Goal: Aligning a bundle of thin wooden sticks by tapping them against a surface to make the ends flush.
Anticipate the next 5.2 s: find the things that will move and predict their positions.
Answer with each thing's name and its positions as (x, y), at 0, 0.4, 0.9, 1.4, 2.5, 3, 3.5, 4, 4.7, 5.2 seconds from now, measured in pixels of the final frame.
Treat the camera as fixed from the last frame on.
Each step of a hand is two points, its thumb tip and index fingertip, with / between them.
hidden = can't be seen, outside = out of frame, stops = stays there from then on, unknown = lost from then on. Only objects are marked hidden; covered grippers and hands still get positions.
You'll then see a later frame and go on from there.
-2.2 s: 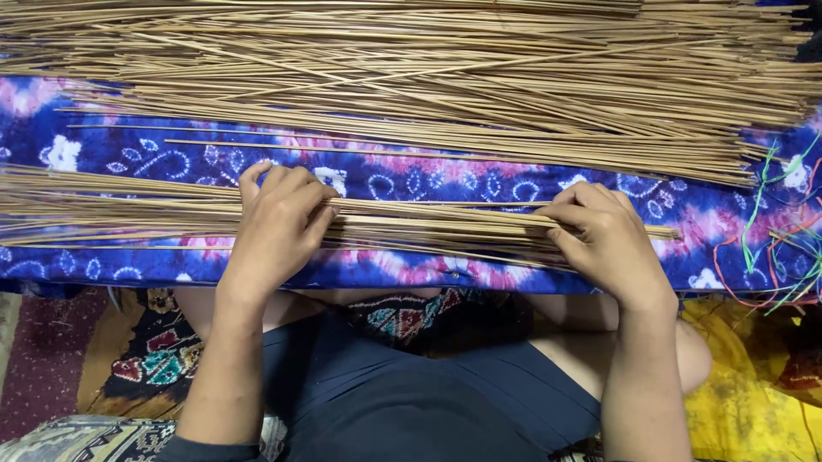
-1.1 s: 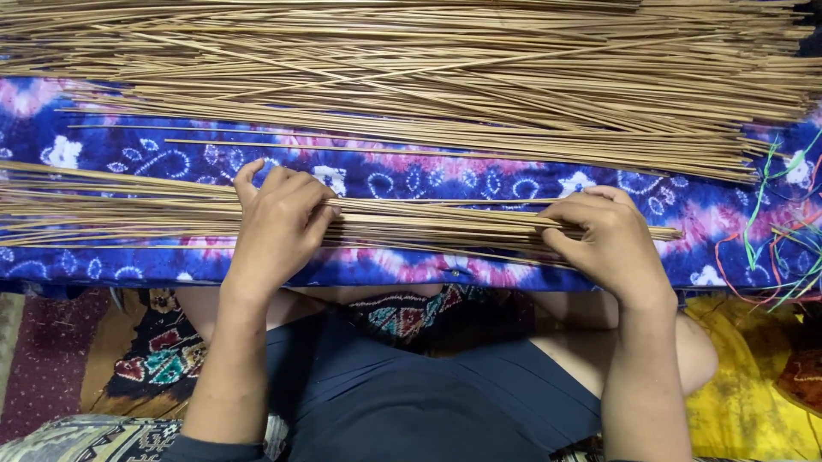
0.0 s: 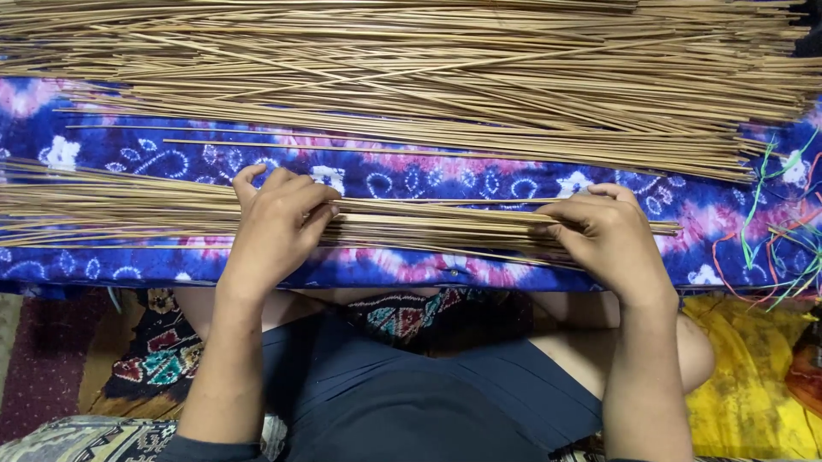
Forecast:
bundle of thin wooden sticks: (339, 223) (339, 223) (338, 223) (337, 222) (340, 222) (341, 229) (341, 229) (337, 229) (327, 230) (317, 240)
single thin wooden stick: hidden hidden hidden hidden (342, 197) (349, 184) (346, 122) (311, 141) stops
left hand: (333, 211)/(339, 204) (333, 211)/(337, 205) (334, 213)/(331, 201) (332, 208)/(331, 201) (334, 205)/(338, 202) (346, 194)/(336, 184) (340, 110)/(332, 101) (387, 267)/(378, 208) (383, 244)/(352, 224) (389, 261)/(361, 231)
right hand: (552, 230)/(543, 216) (547, 230)/(538, 218) (548, 228)/(535, 210) (547, 226)/(538, 214) (545, 224)/(538, 216) (556, 201)/(553, 202) (557, 133)/(550, 115) (498, 284)/(506, 214) (513, 264)/(518, 233) (524, 283)/(523, 248)

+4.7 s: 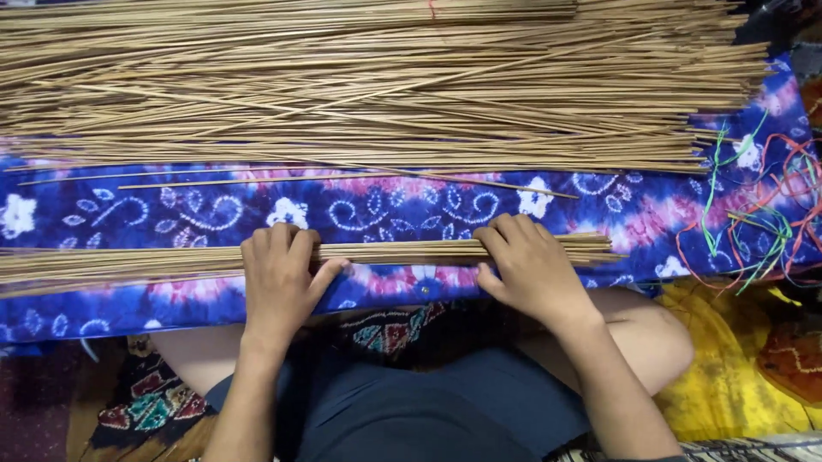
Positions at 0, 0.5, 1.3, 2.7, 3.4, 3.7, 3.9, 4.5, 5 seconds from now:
bundle of thin wooden sticks: (290, 257) (281, 267) (278, 266) (301, 249) (287, 252) (289, 247) (286, 256) (235, 294) (250, 288)
left hand: (350, 262)/(316, 246) (358, 279)/(326, 253) (354, 270)/(316, 250) (326, 239)/(313, 257) (366, 228)/(356, 252) (395, 228)/(389, 248) (362, 258)/(357, 252) (293, 274)/(293, 292) (319, 270)/(317, 289)
right hand: (480, 268)/(481, 238) (494, 285)/(490, 251) (488, 291)/(489, 257) (641, 221)/(564, 189) (624, 227)/(571, 204) (641, 223)/(621, 221) (653, 223)/(644, 223) (696, 260)/(615, 199) (648, 276)/(563, 217)

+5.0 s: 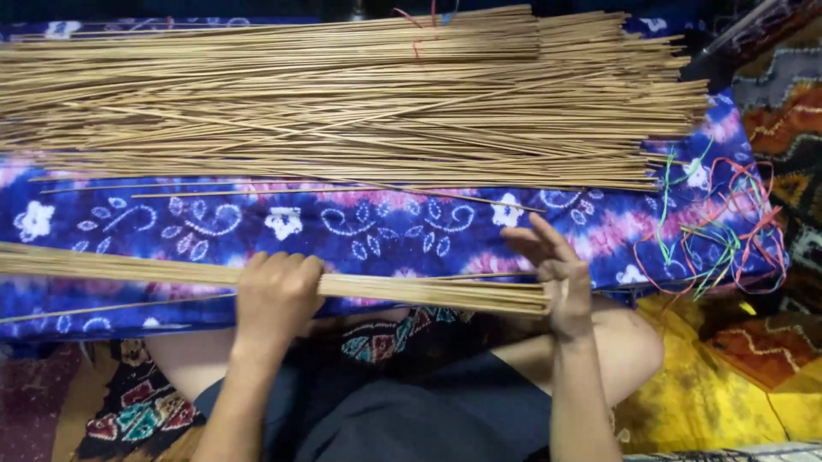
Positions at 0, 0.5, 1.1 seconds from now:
bundle of thin wooden sticks: (244, 277) (256, 273) (261, 261)
left hand: (307, 267)/(305, 285) (323, 257)/(324, 278) (322, 248)/(315, 265)
right hand: (597, 267)/(527, 219) (580, 252)/(536, 216) (543, 276)/(546, 274)

